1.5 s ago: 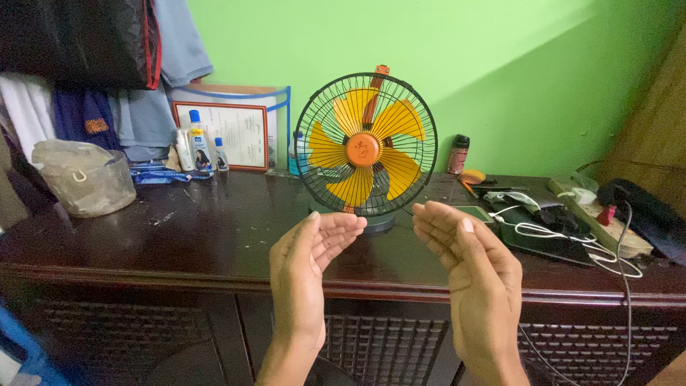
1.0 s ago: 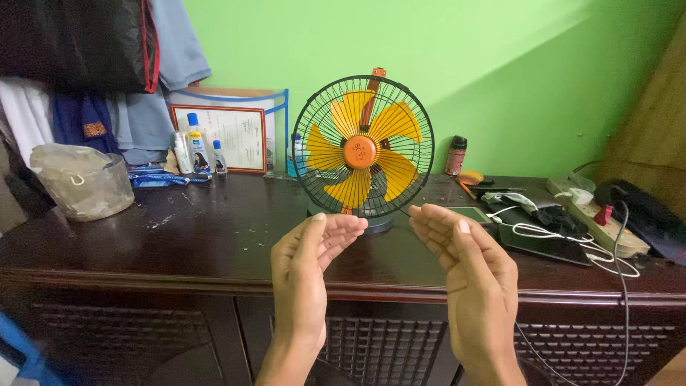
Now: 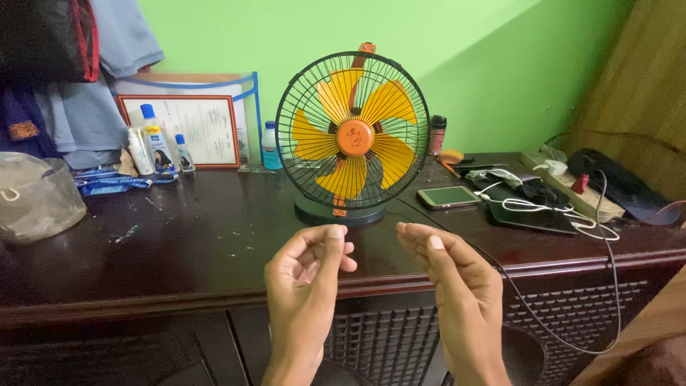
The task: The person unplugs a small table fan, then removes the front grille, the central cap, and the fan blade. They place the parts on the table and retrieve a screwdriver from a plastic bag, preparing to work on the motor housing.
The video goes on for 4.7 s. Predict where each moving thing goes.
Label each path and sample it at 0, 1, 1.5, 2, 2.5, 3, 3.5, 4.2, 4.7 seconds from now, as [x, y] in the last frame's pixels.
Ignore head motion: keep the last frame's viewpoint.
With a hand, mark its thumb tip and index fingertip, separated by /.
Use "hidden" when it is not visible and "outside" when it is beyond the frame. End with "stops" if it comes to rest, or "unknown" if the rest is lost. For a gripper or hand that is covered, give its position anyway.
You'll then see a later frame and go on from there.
orange table fan with yellow blades: [353, 139] [353, 139] [346, 139] [337, 144] [319, 142] [324, 152] [322, 151] [378, 181] [378, 181]
black wire front grille with orange center: [354, 137] [354, 137] [345, 137] [327, 141] [283, 132] [289, 144] [313, 148] [460, 143] [460, 143]
black power cord with red plug: [547, 327] [547, 327] [547, 327] [547, 327] [547, 327] [421, 237] [531, 260] [502, 176] [542, 198]
left hand: [341, 234]/[347, 234] [309, 156]/[267, 144] [305, 141]/[300, 147] [280, 140]/[283, 145] [259, 125]/[287, 131] [259, 133]/[263, 138] [263, 147]/[261, 167] [384, 196]/[374, 202] [485, 249]/[481, 223]
right hand: [436, 240]/[409, 229] [427, 159]/[462, 148] [379, 175]/[403, 144] [355, 180]/[393, 150] [308, 202]/[369, 159] [413, 240]/[423, 231] [520, 259]/[528, 256] [469, 195]/[463, 177] [529, 222]/[512, 197]

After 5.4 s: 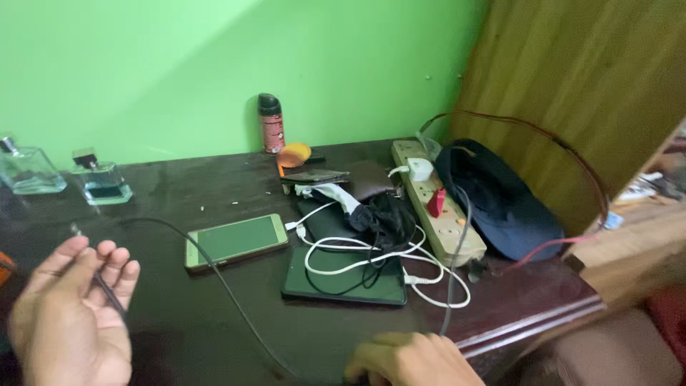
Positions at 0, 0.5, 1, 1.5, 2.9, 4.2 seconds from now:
black power cord with red plug: [252, 327] [348, 291] [380, 311] [380, 311] [358, 321] [358, 321]
left hand: [89, 252]/[82, 240] [271, 286]/[237, 255] [328, 312]/[323, 284] [326, 314]/[318, 270] [322, 318]/[309, 267] [315, 321]/[304, 266]
right hand: [371, 374]/[356, 364] [356, 299]/[355, 292] [535, 253]/[530, 241] [498, 200]/[491, 196] [472, 227]/[462, 224] [437, 211]/[434, 191]

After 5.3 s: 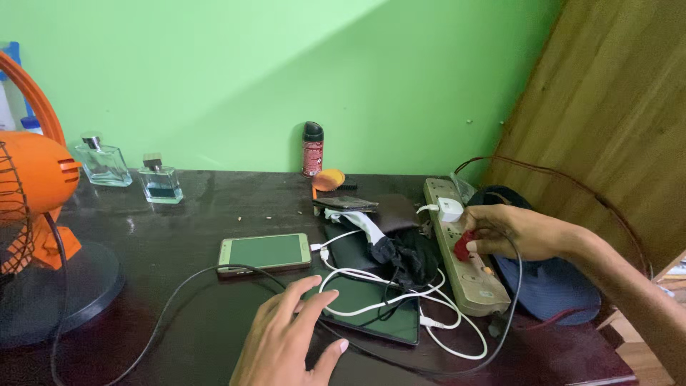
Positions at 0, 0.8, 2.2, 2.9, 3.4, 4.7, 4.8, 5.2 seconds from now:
orange table fan with yellow blades: [32, 193] [32, 193] [32, 193] [32, 193] outside [37, 178] [39, 179] [69, 176]
black wire front grille with orange center: outside outside outside outside outside [12, 191] [15, 192] [63, 181]
black power cord with red plug: [391, 365] [515, 128] hidden outside hidden hidden hidden hidden
left hand: [338, 349]/[333, 290] [312, 303]/[306, 296] outside unknown
right hand: [469, 248]/[466, 240] [513, 131]/[519, 162] [236, 286]/[237, 312] [185, 220]/[208, 245] [133, 242]/[154, 224] outside/[10, 115] outside/[2, 123] outside/[41, 167]

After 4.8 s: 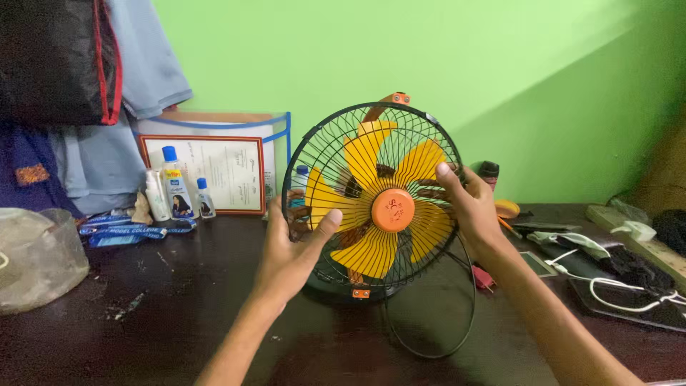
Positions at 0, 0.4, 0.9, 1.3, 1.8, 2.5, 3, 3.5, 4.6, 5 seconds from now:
black wire front grille with orange center: [393, 210] [388, 205] [388, 210] [379, 212] [352, 211] [356, 211] [354, 214] [356, 215] [362, 208] [387, 214]
left hand: [335, 219]/[310, 198] [281, 209]/[285, 202] [334, 234]/[347, 227] [282, 181]/[303, 187] [325, 162]/[312, 159] [318, 173]/[302, 166] [314, 171]/[301, 175] [316, 170]/[302, 167] [290, 149]/[288, 142] [292, 150]/[294, 138]
right hand: [445, 169]/[433, 166] [449, 206]/[440, 192] [451, 222]/[428, 215] [441, 222]/[429, 210] [434, 221]/[426, 219] [405, 100]/[411, 127] [416, 89]/[414, 111] [420, 96]/[427, 113] [389, 192]/[449, 132] [405, 203]/[433, 127]

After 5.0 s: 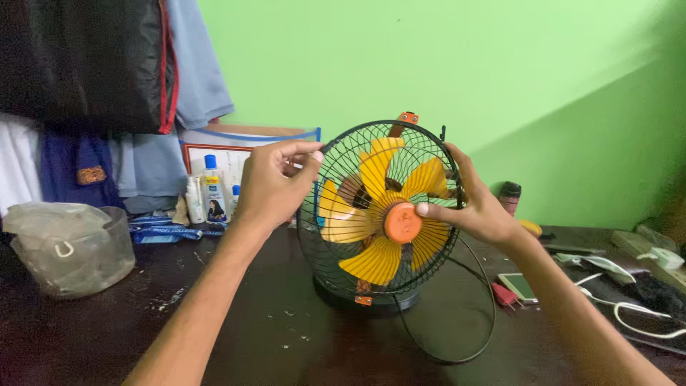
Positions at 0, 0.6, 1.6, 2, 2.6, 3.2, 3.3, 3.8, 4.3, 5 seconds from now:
orange table fan with yellow blades: [381, 217] [373, 217] [373, 214] [370, 216] [356, 211] [346, 215] [349, 217] [360, 219] [370, 219] [370, 216]
black wire front grille with orange center: [402, 223] [412, 223] [410, 197] [399, 228] [386, 222] [375, 221] [379, 221] [391, 221] [405, 214] [405, 218]
left hand: [319, 160]/[320, 149] [368, 197]/[349, 161] [413, 229]/[345, 164] [423, 235]/[345, 164] [405, 238]/[336, 169] [390, 238]/[326, 172] [393, 237]/[327, 171] [401, 239]/[334, 174] [408, 251]/[343, 172] [353, 227]/[326, 162]
right hand: [419, 212]/[448, 143] [421, 203]/[425, 155] [373, 189]/[380, 148] [371, 167]/[376, 152] [360, 174]/[387, 155] [365, 163]/[394, 177] [364, 167]/[394, 173] [367, 162]/[388, 163] [406, 202]/[412, 170] [368, 300]/[398, 230]

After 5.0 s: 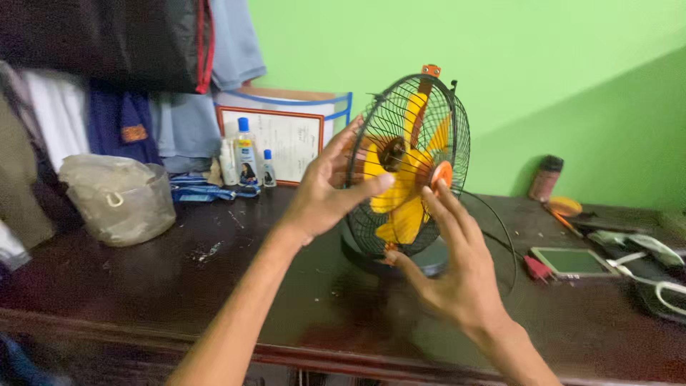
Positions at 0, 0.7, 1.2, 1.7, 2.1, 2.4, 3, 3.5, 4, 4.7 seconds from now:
black wire front grille with orange center: [439, 178] [431, 184] [430, 184] [427, 181] [424, 183] [419, 179] [408, 178] [412, 179] [412, 190] [385, 212]
left hand: [386, 182]/[361, 118] [376, 196]/[369, 161] [374, 187]/[367, 156] [375, 187]/[370, 158] [360, 188]/[365, 170] [345, 181]/[355, 178] [335, 170]/[323, 152] [365, 190]/[316, 154] [370, 195]/[322, 156] [336, 213]/[291, 155]
right hand: [395, 257]/[431, 190] [378, 261]/[366, 261] [368, 261]/[349, 261] [350, 264]/[347, 261] [424, 246]/[428, 241] [412, 236]/[439, 205] [441, 219]/[490, 203] [435, 220]/[509, 200] [442, 210]/[511, 195] [431, 242]/[507, 210]

